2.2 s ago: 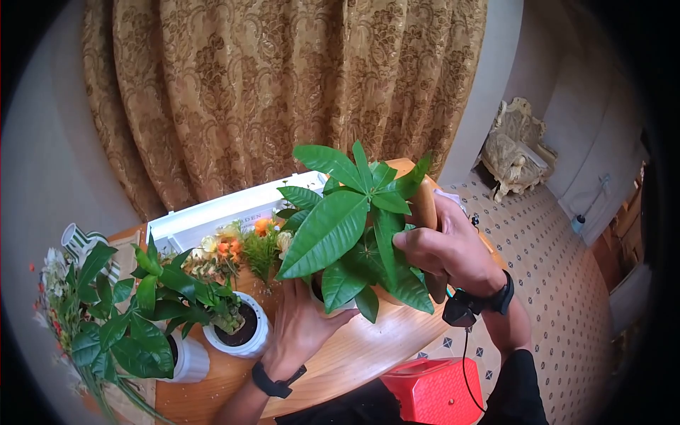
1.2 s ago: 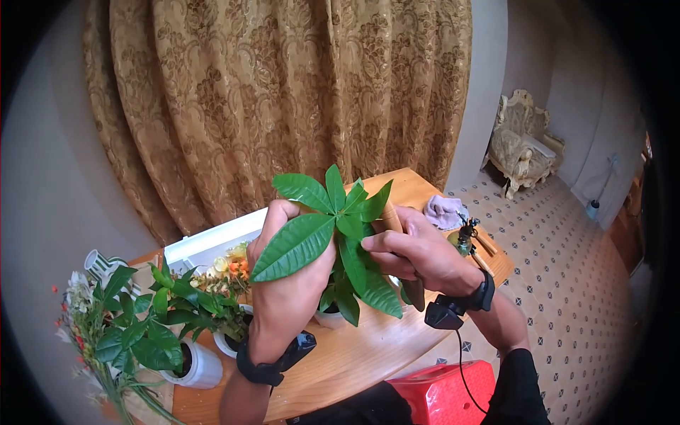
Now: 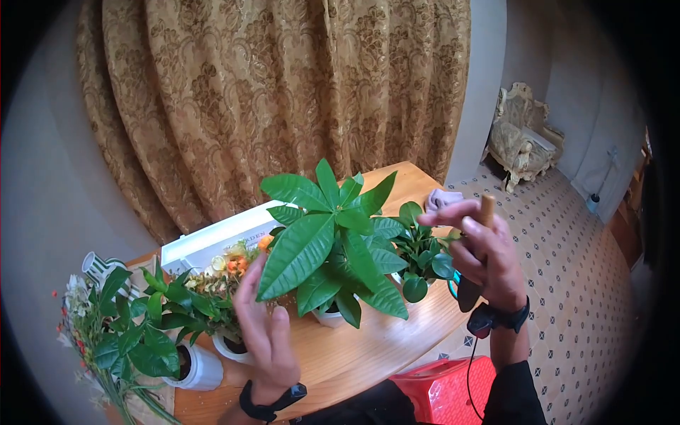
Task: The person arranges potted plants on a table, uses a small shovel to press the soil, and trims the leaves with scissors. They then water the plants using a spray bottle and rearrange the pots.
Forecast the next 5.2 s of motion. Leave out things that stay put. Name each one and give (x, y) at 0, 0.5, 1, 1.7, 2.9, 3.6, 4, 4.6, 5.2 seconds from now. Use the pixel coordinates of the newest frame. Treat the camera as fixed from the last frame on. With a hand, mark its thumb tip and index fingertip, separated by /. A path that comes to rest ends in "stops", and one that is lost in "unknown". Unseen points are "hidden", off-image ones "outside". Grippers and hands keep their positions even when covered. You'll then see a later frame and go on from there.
small wooden-handled shovel: (478, 253) (459, 310) (424, 324) (425, 309) (418, 303) (383, 295) stops
left hand: (290, 311)/(258, 265) (331, 321)/(319, 293) (350, 320)/(325, 283) (348, 324)/(320, 281) (352, 321)/(329, 292) (349, 321)/(325, 292) (349, 323)/(326, 295) (349, 322)/(326, 297) (349, 323)/(328, 300)
right hand: (465, 221)/(446, 220) (484, 276)/(463, 296) (447, 301)/(433, 306) (431, 314)/(440, 297) (423, 312)/(433, 291) (376, 303)/(380, 284) (370, 305)/(374, 286) (373, 302)/(376, 285) (375, 302)/(377, 284)

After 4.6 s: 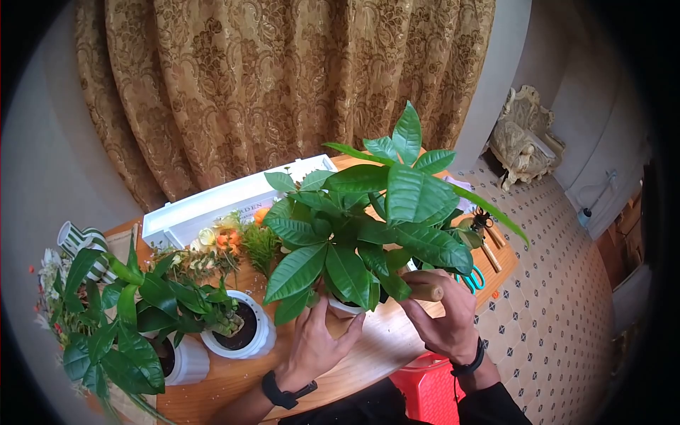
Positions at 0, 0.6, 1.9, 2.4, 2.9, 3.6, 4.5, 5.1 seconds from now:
small wooden-handled shovel: (413, 291) (412, 290) (414, 286) (414, 287) (413, 292) (412, 289) (414, 287) (441, 295)
right hand: (400, 299)/(408, 281) (402, 299)/(409, 280) (401, 295)/(412, 280) (402, 297)/(411, 277) (403, 300)/(406, 275) (403, 298)/(407, 275) (403, 298)/(409, 274) (432, 302)/(452, 280)

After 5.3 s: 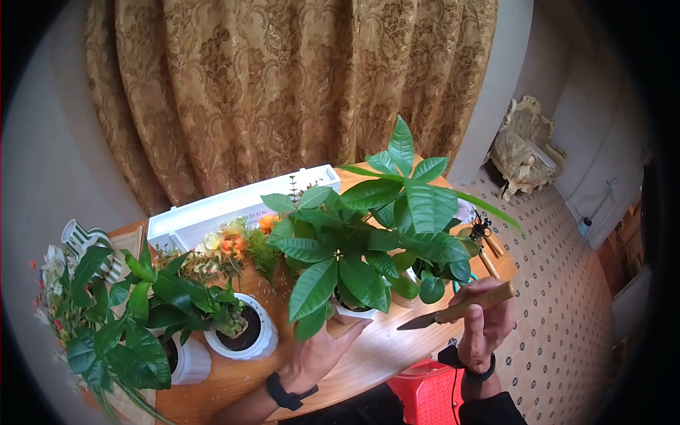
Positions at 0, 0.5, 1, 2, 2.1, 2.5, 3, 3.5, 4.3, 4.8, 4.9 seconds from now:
tall money tree in white pot: (363, 240) (361, 248) (362, 247) (359, 253) (354, 253) (348, 254) (342, 255) (347, 252) (352, 250) (346, 248) (345, 249)
small wooden-handled shovel: (455, 311) (469, 316) (477, 319) (476, 319) (476, 319) (476, 316) (473, 313) (474, 313) (474, 320) (482, 314) (495, 307)
left hand: (368, 324)/(343, 292) (370, 328)/(351, 295) (385, 324)/(374, 298) (377, 322)/(373, 298) (378, 320)/(374, 297) (378, 319)/(371, 303) (347, 328)/(345, 315) (352, 325)/(348, 317) (366, 329)/(355, 313) (353, 316)/(354, 306) (354, 315)/(358, 306)
right hand: (466, 308)/(473, 287) (483, 309)/(481, 291) (490, 311)/(486, 296) (487, 311)/(484, 295) (488, 311)/(485, 294) (491, 308)/(488, 292) (490, 305)/(487, 288) (491, 305)/(488, 288) (498, 307)/(484, 294) (507, 302)/(498, 289) (520, 296)/(511, 284)

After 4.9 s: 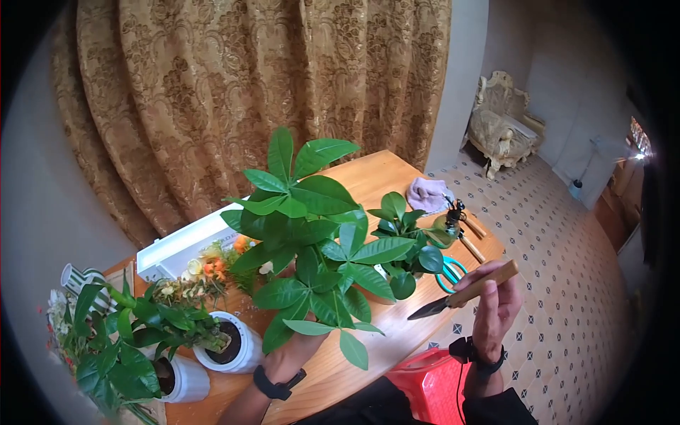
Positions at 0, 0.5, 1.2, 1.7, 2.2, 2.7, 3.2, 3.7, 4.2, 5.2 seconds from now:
small wooden-handled shovel: (462, 296) (482, 280) (498, 278) (494, 277) (498, 265) (453, 253) (451, 263) (452, 273) (453, 277) (446, 272)
left hand: (329, 319)/(331, 310) (343, 346)/(327, 323) (414, 291)/(375, 241) (421, 287)/(385, 245) (417, 300)/(382, 255) (420, 291)/(402, 266) (422, 289)/(413, 271) (419, 293)/(411, 273) (432, 285)/(425, 267) (430, 287)/(425, 274)
right hand: (487, 282)/(478, 270) (506, 268)/(499, 260) (521, 269)/(514, 261) (515, 268)/(507, 260) (525, 251)/(515, 247) (449, 265)/(471, 247) (441, 271)/(466, 256) (449, 280)/(471, 267) (450, 283)/(468, 270) (445, 281)/(460, 267)

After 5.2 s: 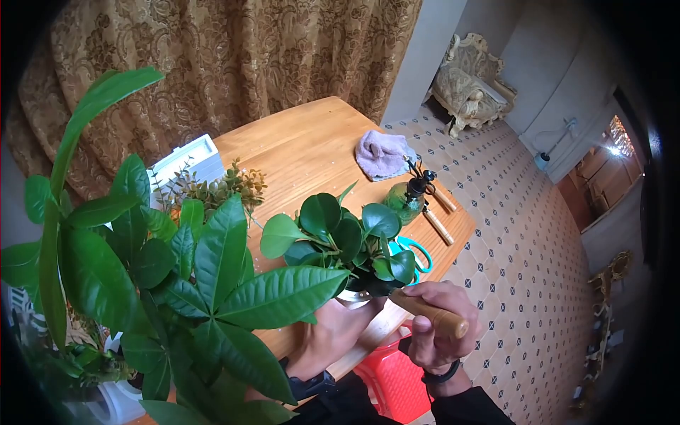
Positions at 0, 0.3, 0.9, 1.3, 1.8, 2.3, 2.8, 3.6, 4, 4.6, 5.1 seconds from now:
left hand: (382, 300)/(375, 281) (383, 299)/(374, 279) (367, 303)/(363, 284) (376, 305)/(369, 286) (380, 300)/(372, 286) (377, 300)/(367, 281) (383, 300)/(371, 281) (373, 297)/(364, 281) stops
right hand: (404, 317)/(431, 296) (397, 317)/(419, 297) (391, 327)/(412, 303) (387, 321)/(409, 298) (384, 322)/(411, 300) (384, 321)/(416, 299) (385, 318)/(417, 298) (387, 320)/(418, 299) (406, 308)/(431, 289) (405, 311)/(428, 290) (392, 299)/(416, 276)

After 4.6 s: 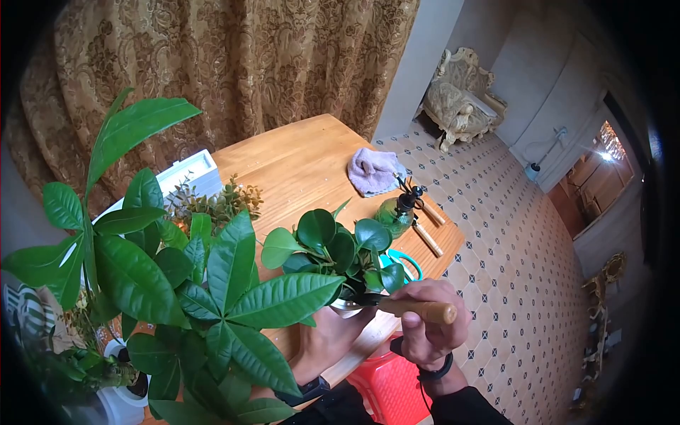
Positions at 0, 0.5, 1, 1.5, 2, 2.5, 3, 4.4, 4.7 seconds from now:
right hand: (395, 314)/(416, 295) (383, 304)/(405, 283) (388, 301)/(408, 283) (396, 299)/(413, 281) (396, 306)/(421, 285) (390, 308)/(416, 291) (377, 308)/(404, 295) (379, 310)/(404, 295) (401, 302)/(419, 288)

